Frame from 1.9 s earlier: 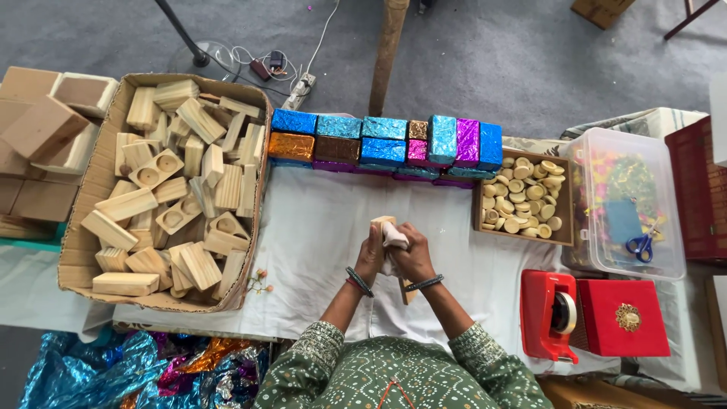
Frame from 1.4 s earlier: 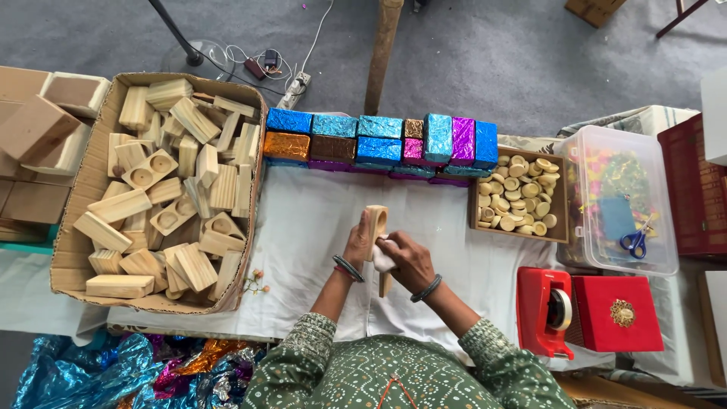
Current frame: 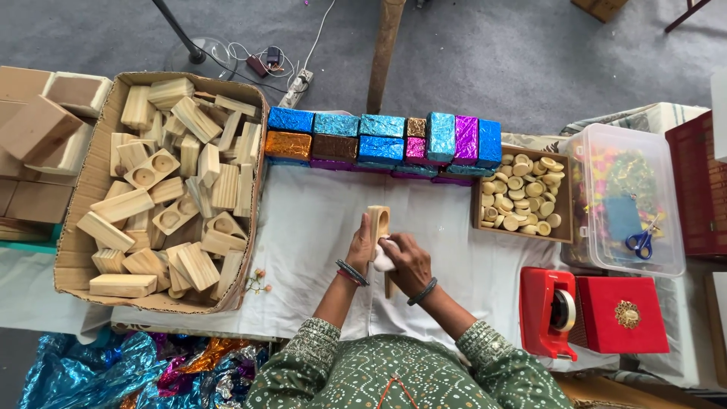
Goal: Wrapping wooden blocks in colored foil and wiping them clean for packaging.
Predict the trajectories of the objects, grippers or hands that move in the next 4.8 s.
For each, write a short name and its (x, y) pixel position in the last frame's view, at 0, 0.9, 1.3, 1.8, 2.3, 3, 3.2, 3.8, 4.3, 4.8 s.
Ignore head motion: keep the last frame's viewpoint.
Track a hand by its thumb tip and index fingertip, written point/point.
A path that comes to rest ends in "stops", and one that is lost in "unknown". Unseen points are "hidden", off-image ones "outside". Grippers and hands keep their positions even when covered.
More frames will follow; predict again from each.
wooden box with swivel lid: (378, 231) (379, 236) (366, 235) (378, 248) (385, 242) (382, 244) (381, 240) (394, 232) (382, 249) (385, 241)
pale pink wiping cloth: (383, 257) (397, 244) (423, 254) (375, 230) (415, 233) (408, 249) (416, 242) (416, 251) (398, 242) (408, 256)
left hand: (361, 215)/(385, 220) (360, 221)/(387, 216) (341, 219)/(369, 218) (354, 225)/(384, 217) (364, 219)/(390, 230) (365, 221)/(386, 225) (360, 218)/(386, 223) (388, 240)/(388, 210) (376, 224)/(395, 233) (381, 228)/(392, 219)
right hand: (383, 261)/(379, 243) (397, 254)/(396, 231) (428, 272)/(423, 246) (377, 244)/(374, 220) (409, 248)/(412, 228) (407, 257)/(406, 252) (413, 254)/(418, 238) (403, 240)/(399, 234) (401, 243)/(390, 234) (402, 248)/(397, 240)

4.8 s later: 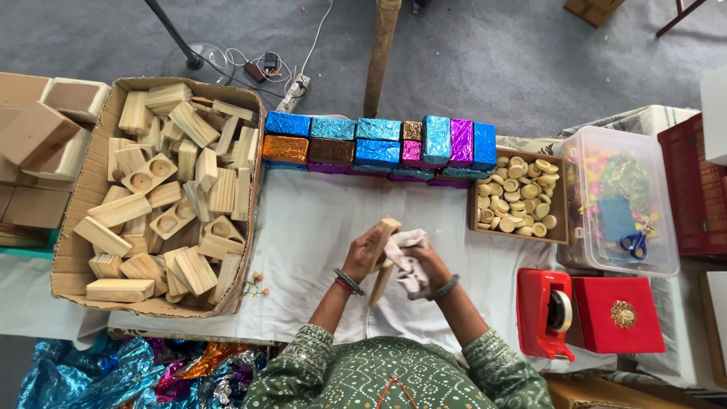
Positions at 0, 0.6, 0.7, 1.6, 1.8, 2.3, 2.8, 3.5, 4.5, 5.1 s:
wooden box with swivel lid: (384, 245) (382, 239) (380, 234) (369, 232) (368, 231) (382, 236) (358, 233) (388, 236) (383, 253) (396, 260)
pale pink wiping cloth: (407, 260) (386, 269) (384, 265) (410, 246) (387, 259) (394, 264) (410, 292) (393, 265) (386, 235) (409, 243)
left hand: (381, 232)/(392, 223) (369, 224)/(388, 231) (374, 223)/(390, 222) (355, 217)/(372, 219) (353, 217)/(374, 216) (369, 226)/(387, 223) (337, 225)/(349, 218) (382, 232)/(389, 216) (368, 235)/(395, 227) (407, 252)/(404, 244)
right hand: (401, 252)/(397, 245) (384, 266)/(380, 249) (386, 266)/(381, 248) (409, 256)/(408, 235) (383, 280)/(387, 246) (383, 270)/(386, 257) (409, 297)/(405, 282) (391, 270)/(387, 253) (386, 249)/(383, 225) (397, 257)/(396, 240)

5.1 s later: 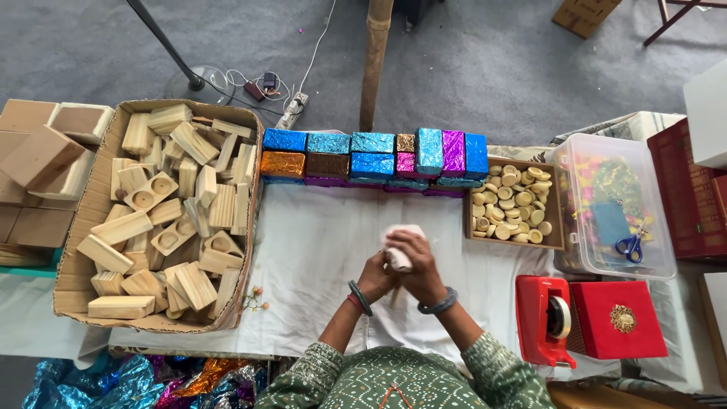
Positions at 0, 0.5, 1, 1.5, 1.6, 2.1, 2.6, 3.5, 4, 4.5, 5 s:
wooden box with swivel lid: (391, 264) (386, 260) (379, 257) (375, 254) (374, 250) (384, 268) (391, 259) (394, 247) stops
pale pink wiping cloth: (401, 245) (398, 244) (404, 256) (409, 255) (427, 263) (425, 281) (415, 239) (432, 252) (410, 250) (409, 238) (405, 228)
left hand: (401, 256)/(399, 248) (394, 260)/(394, 257) (376, 246)/(378, 244) (368, 240)/(367, 241) (362, 240)/(348, 225) (368, 257)/(357, 255) (381, 255)/(374, 244) (389, 262)/(370, 238) (386, 263)/(378, 239) stops
right hand: (389, 260)/(388, 244) (398, 245)/(396, 236) (397, 257)/(391, 259) (402, 264)/(397, 269) (426, 259)/(419, 255) (411, 285)/(414, 265) (415, 244)/(415, 225) (438, 256)/(438, 243) (410, 274)/(404, 250) (410, 264)/(403, 238) (406, 239)/(402, 218)

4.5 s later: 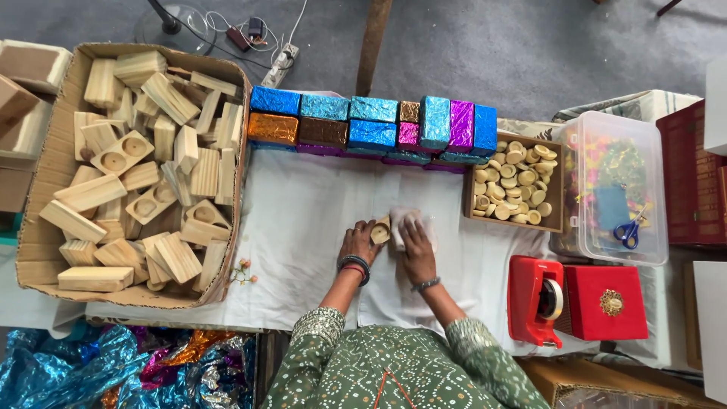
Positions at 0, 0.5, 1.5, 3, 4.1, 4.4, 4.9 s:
pale pink wiping cloth: (407, 225) (403, 214) (399, 234) (415, 254) (394, 228) (401, 223) (399, 236)
right hand: (405, 251)/(401, 225) (403, 225)/(401, 203) (388, 250)/(378, 230) (424, 252)/(428, 235) (394, 234)/(396, 220) (402, 243)/(395, 227) (409, 227)/(405, 229)

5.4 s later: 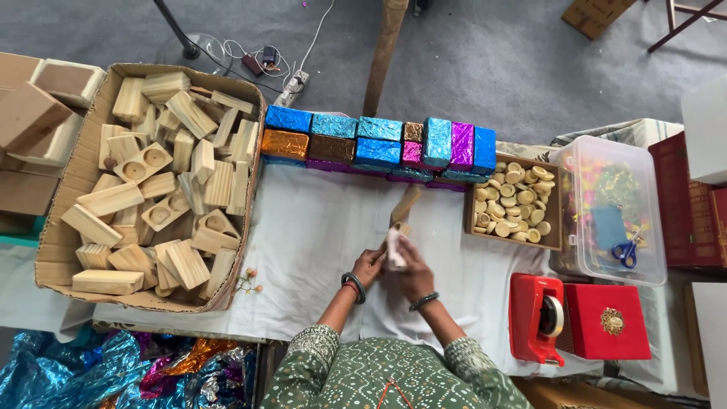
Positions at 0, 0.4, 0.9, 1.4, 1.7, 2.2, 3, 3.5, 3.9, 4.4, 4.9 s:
wooden box with swivel lid: (396, 231) (390, 233) (389, 234) (385, 241) (388, 243) (388, 247) (385, 244) (387, 244) (392, 258) (372, 253) (368, 253)
pale pink wiping cloth: (395, 250) (390, 241) (389, 240) (396, 229) (402, 234) (399, 232) (399, 247) (385, 286) (411, 262) (385, 282) (376, 239)
left hand: (386, 256)/(387, 249) (383, 252)/(383, 255) (383, 250)/(385, 255) (378, 249)/(383, 251) (381, 252)/(385, 257) (381, 263)/(381, 259) (383, 262)/(383, 259) (378, 258)/(378, 252) (378, 272)/(387, 267) (360, 252)/(371, 261) (361, 254)/(374, 262)
right hand: (396, 263)/(400, 243) (395, 259)/(392, 231) (395, 248)/(394, 221) (397, 220)/(398, 214) (404, 219)/(404, 215) (400, 225)/(394, 218) (398, 265)/(396, 243) (386, 306)/(379, 289) (408, 251)/(405, 242) (385, 292)/(378, 272) (374, 242)/(382, 227)

